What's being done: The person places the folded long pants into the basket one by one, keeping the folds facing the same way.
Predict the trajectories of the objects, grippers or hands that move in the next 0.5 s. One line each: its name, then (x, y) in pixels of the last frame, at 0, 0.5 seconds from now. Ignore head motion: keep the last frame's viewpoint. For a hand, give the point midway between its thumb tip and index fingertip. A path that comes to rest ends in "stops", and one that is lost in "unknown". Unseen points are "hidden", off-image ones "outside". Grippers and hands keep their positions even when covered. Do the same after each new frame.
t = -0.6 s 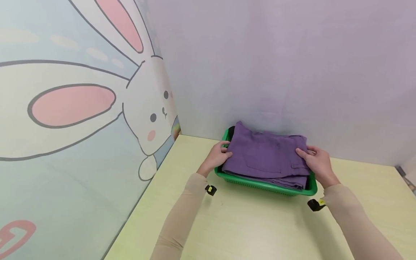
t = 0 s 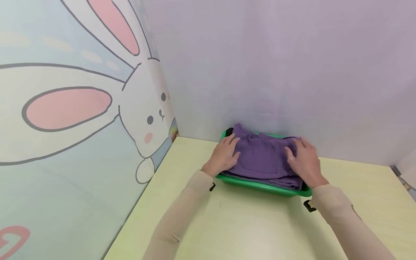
right hand: (293, 144) (284, 147)

